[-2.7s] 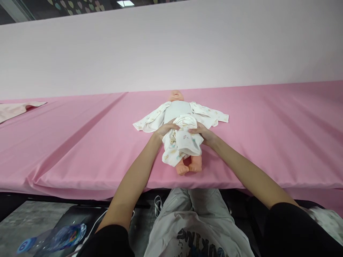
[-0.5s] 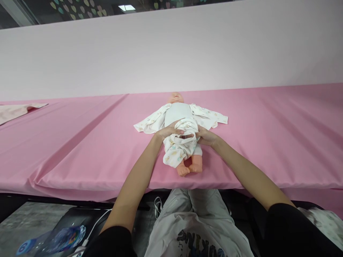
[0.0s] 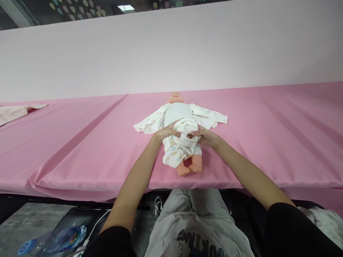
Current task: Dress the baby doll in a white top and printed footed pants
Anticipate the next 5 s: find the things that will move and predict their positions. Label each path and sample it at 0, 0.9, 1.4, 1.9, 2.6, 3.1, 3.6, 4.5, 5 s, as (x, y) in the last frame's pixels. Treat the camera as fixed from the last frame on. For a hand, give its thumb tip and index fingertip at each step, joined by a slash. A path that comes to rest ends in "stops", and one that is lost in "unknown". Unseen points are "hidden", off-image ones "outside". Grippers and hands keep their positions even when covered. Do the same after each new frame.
printed white baby pants: (181, 143) (181, 142) (180, 142) (180, 142) (180, 142) (180, 141) (177, 141) (186, 141) (187, 132)
left hand: (183, 136)/(189, 120) (176, 127)/(187, 120) (181, 136)/(187, 123) (179, 138)/(187, 123) (177, 137)/(188, 123) (177, 136)/(185, 125) (177, 135)/(182, 125) (187, 143)/(194, 127) (189, 119)/(192, 109)
right hand: (191, 134)/(190, 132) (192, 140)/(185, 127) (190, 139)/(184, 127) (191, 139)/(184, 130) (191, 135)/(186, 124) (190, 143)/(198, 147) (196, 114)/(196, 118) (196, 119)/(201, 108) (189, 129)/(190, 118)

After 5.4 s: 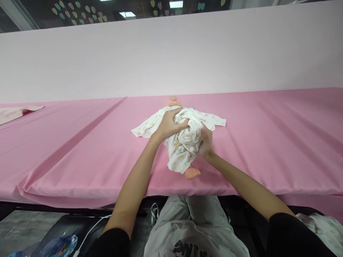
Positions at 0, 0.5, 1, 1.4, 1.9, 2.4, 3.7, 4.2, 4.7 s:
printed white baby pants: (185, 139) (183, 142) (183, 143) (186, 141) (188, 139) (189, 140) (191, 150) (192, 155) (193, 155)
left hand: (187, 122)/(185, 120) (186, 127)/(185, 125) (184, 124)/(181, 123) (188, 124)/(185, 123) (190, 129)/(189, 123) (191, 129)/(191, 121) (188, 151)/(198, 146) unknown
right hand: (203, 126)/(190, 127) (191, 137)/(192, 129) (187, 130)/(185, 125) (192, 128)/(191, 126) (201, 127)/(194, 123) (200, 123)/(192, 119) (199, 136)/(192, 126) (204, 146)/(195, 136) (213, 151)/(199, 141)

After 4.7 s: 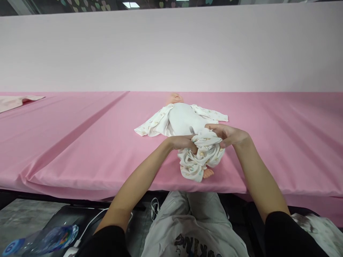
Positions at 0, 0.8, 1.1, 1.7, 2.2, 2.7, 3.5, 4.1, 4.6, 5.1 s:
printed white baby pants: (200, 152) (205, 151) (205, 146) (203, 150) (200, 152) (200, 152) (201, 150) (202, 148) (200, 152) (199, 150)
right hand: (222, 149)/(208, 138) (227, 147)/(214, 135) (230, 142)/(215, 127) (208, 132)/(199, 121) (210, 145)/(198, 121) (216, 152)/(204, 141) (206, 148)/(207, 132) (218, 142)/(213, 128) (215, 135)/(210, 135) (210, 135)/(215, 134)

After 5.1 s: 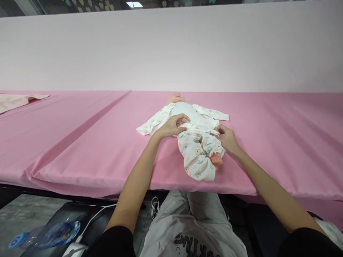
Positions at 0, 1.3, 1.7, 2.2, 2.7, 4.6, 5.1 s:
printed white baby pants: (199, 150) (198, 148) (197, 145) (194, 143) (194, 144) (194, 140) (197, 141)
left hand: (186, 131)/(189, 123) (181, 129)/(178, 128) (179, 119)/(177, 120) (174, 114)/(171, 118) (175, 115)/(174, 120) (174, 112)/(174, 115) (177, 113)/(174, 117)
right hand: (211, 135)/(216, 134) (201, 125)/(202, 125) (196, 118)/(199, 119) (194, 113)/(197, 116) (197, 114)/(194, 115) (202, 113)/(205, 116) (202, 110)/(205, 114)

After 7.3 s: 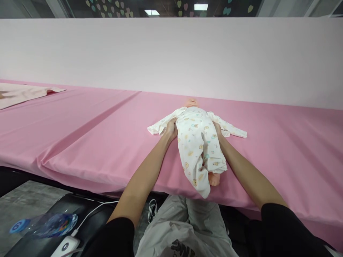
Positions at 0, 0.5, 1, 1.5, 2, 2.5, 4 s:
printed white baby pants: (199, 148) (197, 147) (198, 147) (209, 152) (202, 149) (195, 150) (193, 150)
left hand: (179, 118)/(181, 116) (181, 118)/(181, 120) (182, 116)/(185, 119) (188, 119)/(190, 121) (182, 116)/(185, 116) (179, 119)/(180, 118) (174, 120)/(177, 118)
right hand: (207, 120)/(211, 125) (208, 120)/(209, 121) (207, 117)/(202, 123) (210, 119)/(213, 123) (207, 118)/(212, 125) unknown

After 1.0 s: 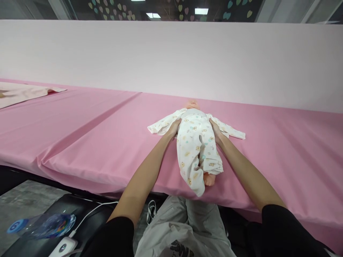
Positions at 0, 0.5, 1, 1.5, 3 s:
printed white baby pants: (197, 148) (208, 153) (202, 151) (194, 151) (192, 151)
left hand: (182, 118)/(185, 121) (188, 120)/(190, 122) (182, 117)/(185, 117) (179, 121)/(180, 119) (175, 121)/(177, 119)
right hand: (207, 118)/(202, 124) (210, 121)/(213, 124) (207, 120)/(212, 126) unknown

